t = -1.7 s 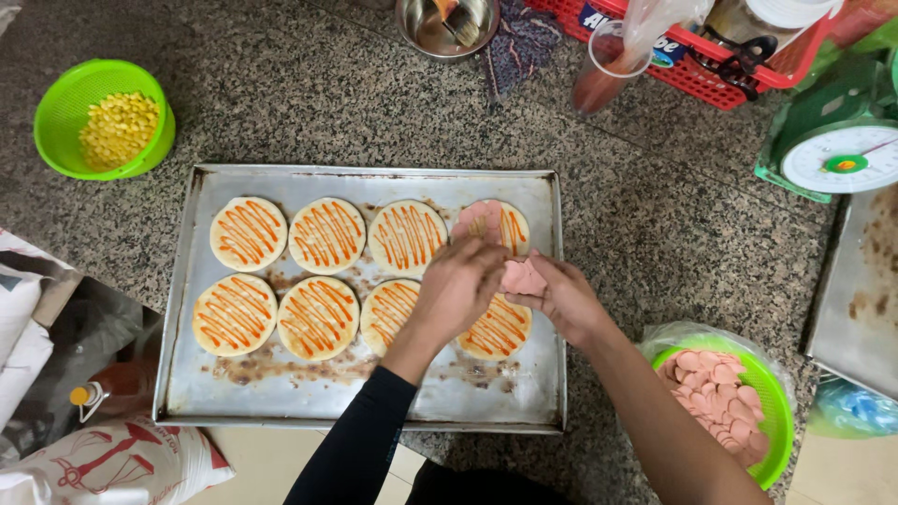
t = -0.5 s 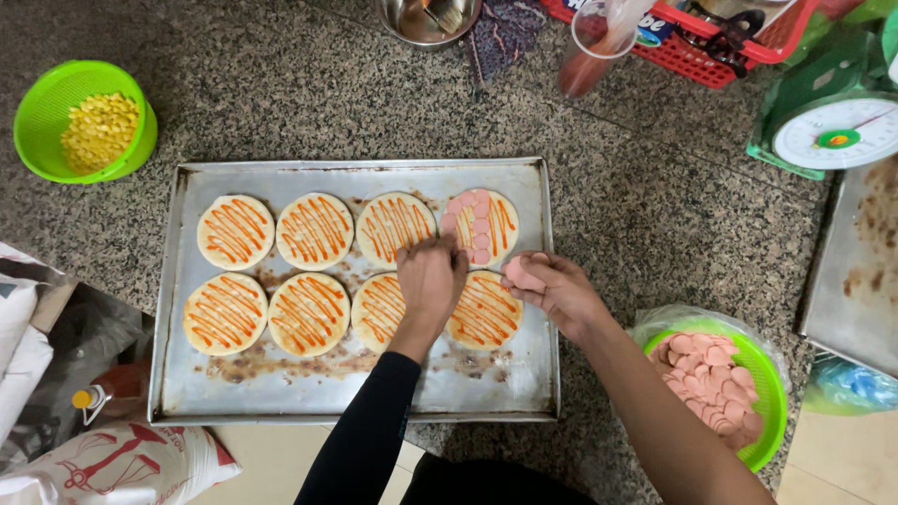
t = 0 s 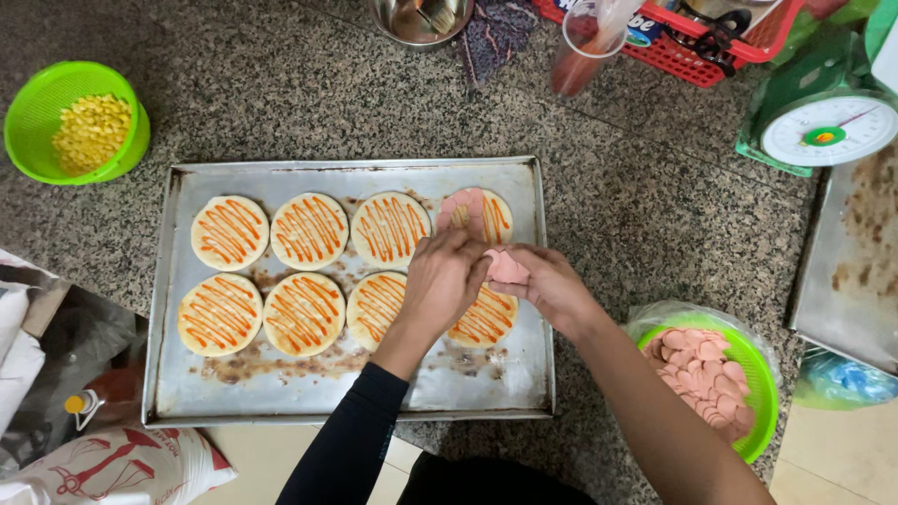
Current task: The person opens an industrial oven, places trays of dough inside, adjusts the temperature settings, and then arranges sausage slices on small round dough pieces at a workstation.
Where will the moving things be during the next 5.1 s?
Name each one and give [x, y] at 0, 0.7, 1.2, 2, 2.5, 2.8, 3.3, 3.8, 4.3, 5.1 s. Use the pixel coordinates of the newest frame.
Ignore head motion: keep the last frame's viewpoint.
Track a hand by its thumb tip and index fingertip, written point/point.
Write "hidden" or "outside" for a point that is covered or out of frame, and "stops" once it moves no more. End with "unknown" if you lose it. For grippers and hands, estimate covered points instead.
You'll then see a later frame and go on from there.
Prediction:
left hand: [486, 261]/[486, 250] [432, 219]/[427, 221] [449, 222]/[444, 219] [496, 259]/[496, 241] [488, 252]/[490, 241] [489, 249]/[488, 242] [502, 255]/[495, 249] [431, 228]/[426, 230] [449, 234]/[441, 232] [442, 240]/[438, 238]
right hand: [512, 246]/[495, 248] [514, 252]/[510, 242] [518, 259]/[516, 251] [518, 251]/[511, 244] [512, 251]/[500, 247] [513, 250]/[500, 245] [513, 251]/[505, 245] [528, 251]/[516, 249] [523, 255]/[513, 256] [524, 253]/[506, 251]

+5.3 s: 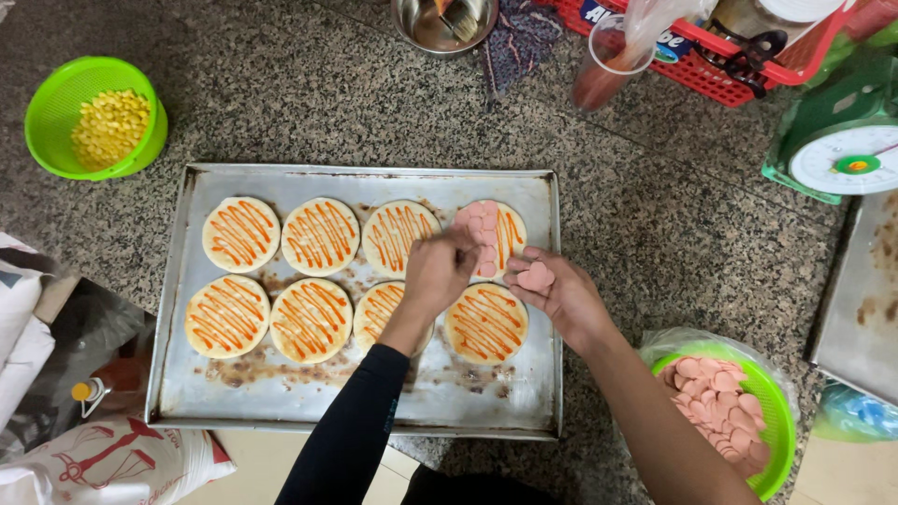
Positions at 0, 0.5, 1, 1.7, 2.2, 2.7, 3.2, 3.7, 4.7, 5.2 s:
left hand: [473, 252]/[472, 249] [478, 242]/[470, 235] [500, 254]/[500, 247] [467, 233]/[460, 234] [510, 270]/[506, 264] [454, 245]/[452, 243] [463, 244]/[456, 241] [510, 268]/[511, 252] [475, 221]/[464, 228] [476, 225]/[464, 232]
right hand: [547, 254]/[524, 254] [535, 262]/[523, 256] [538, 260]/[522, 258] [538, 268]/[526, 261] [535, 260]/[526, 258] [533, 261]/[524, 260] [534, 264]/[526, 262] [529, 270]/[522, 262] [539, 268]/[529, 264] [540, 264]/[534, 265]

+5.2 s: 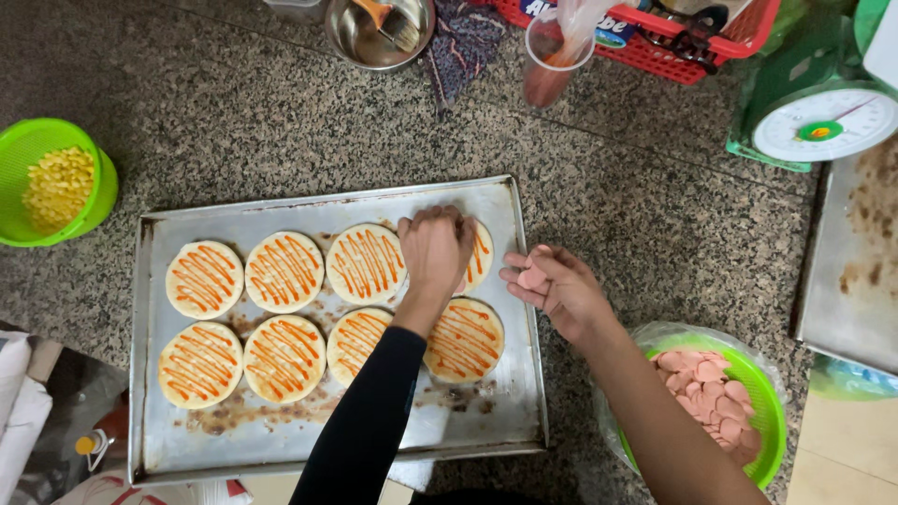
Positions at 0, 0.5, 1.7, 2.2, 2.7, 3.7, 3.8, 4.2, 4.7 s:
left hand: [469, 220]/[457, 227] [518, 282]/[518, 268] [474, 234]/[472, 236] [479, 231]/[472, 231] [514, 265]/[505, 262] [480, 241]/[477, 238] [478, 240]/[475, 237] [497, 249]/[496, 242] [483, 250]/[479, 247]
right hand: [538, 253]/[532, 254] [539, 258]/[526, 244] [534, 264]/[528, 255] [530, 260]/[523, 259] [520, 266]/[513, 262] [544, 252]/[530, 247] stops

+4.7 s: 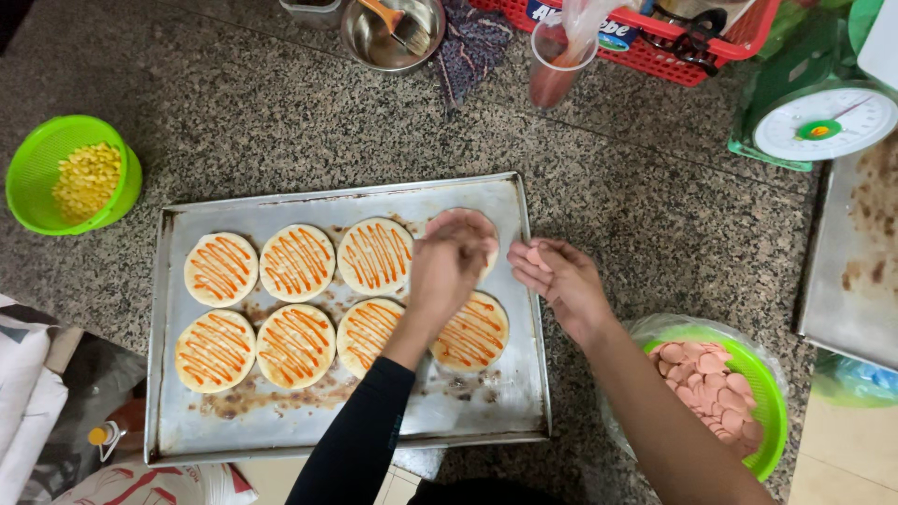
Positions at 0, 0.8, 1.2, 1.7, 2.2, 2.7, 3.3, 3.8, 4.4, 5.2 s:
handful of pink sausage slices: [536, 260] [526, 265] [520, 270] [518, 269] [520, 270] [508, 268] [519, 270] [519, 266] stops
left hand: [484, 249]/[481, 246] [478, 254]/[468, 251] [500, 264]/[503, 252] [460, 244]/[453, 245] [471, 263]/[462, 255] [482, 255]/[476, 247] [454, 233]/[452, 233] [470, 230]/[459, 230] [479, 246]/[482, 242] [471, 233]/[470, 225]
right hand: [543, 247]/[533, 245] [525, 260]/[524, 250] [527, 257]/[513, 258] [520, 269]/[514, 259] [527, 268]/[519, 263] [518, 268]/[508, 262] [523, 269]/[518, 252] [529, 255]/[519, 260] stops

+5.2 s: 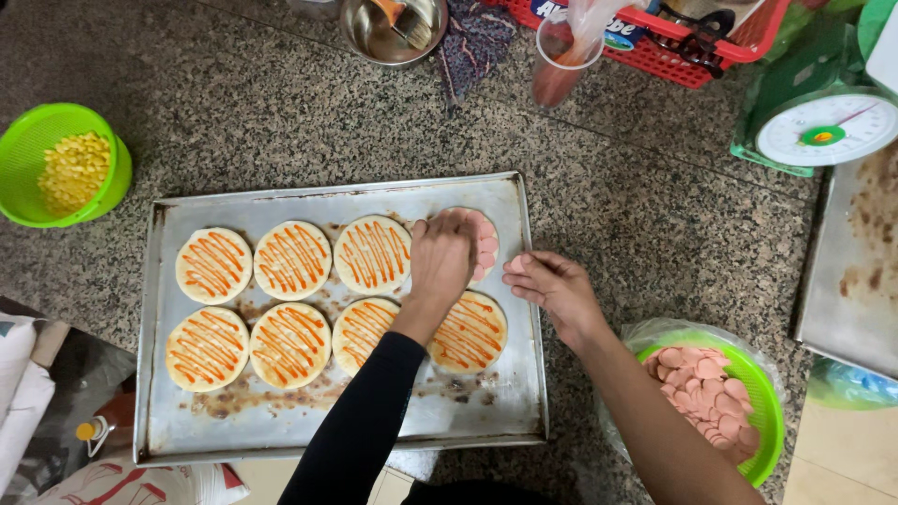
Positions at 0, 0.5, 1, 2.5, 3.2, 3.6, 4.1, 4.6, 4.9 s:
handful of pink sausage slices: hidden hidden hidden hidden hidden [613, 261] [568, 274] [515, 284] [486, 286]
left hand: [471, 236]/[470, 227] [497, 255]/[497, 255] [462, 248]/[462, 246] [553, 298]/[538, 261] [545, 302]/[527, 254] [551, 296]/[535, 264] [566, 314]/[566, 289] [500, 298]/[493, 287] [466, 281]/[464, 276]
right hand: [526, 259]/[518, 259] [513, 259]/[505, 252] [527, 246]/[523, 265] [592, 295]/[576, 258] [584, 279]/[574, 260] [607, 245]/[593, 232] [578, 231]/[549, 243] [520, 254]/[494, 264] [490, 269]/[477, 267]

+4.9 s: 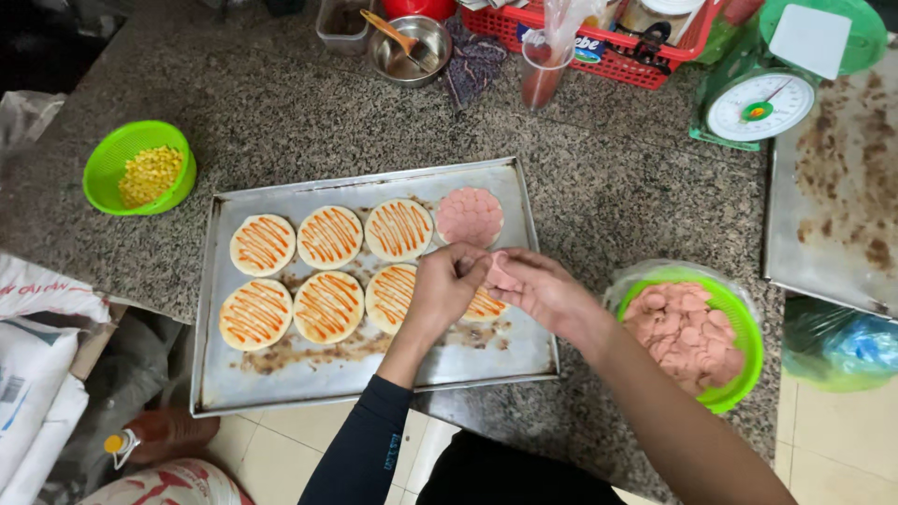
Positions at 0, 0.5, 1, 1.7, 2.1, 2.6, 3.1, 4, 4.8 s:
handful of pink sausage slices: [501, 274] [502, 274] [513, 283] [507, 288] [515, 288] [525, 293] [525, 304] [517, 315] [523, 316]
left hand: [486, 261]/[484, 260] [476, 266]/[481, 262] [499, 279]/[499, 280] [491, 277]/[490, 281] [490, 288]/[488, 288] [457, 283]/[452, 281] [470, 290]/[463, 290] [502, 307]/[509, 286] [480, 294]/[477, 288]
right hand: [506, 259]/[496, 257] [508, 261]/[501, 258] [515, 268]/[509, 269] [508, 285]/[498, 276] [516, 282]/[507, 276] [522, 285]/[515, 285] [522, 295]/[514, 296] [520, 295]/[507, 290] [518, 300]/[508, 297]

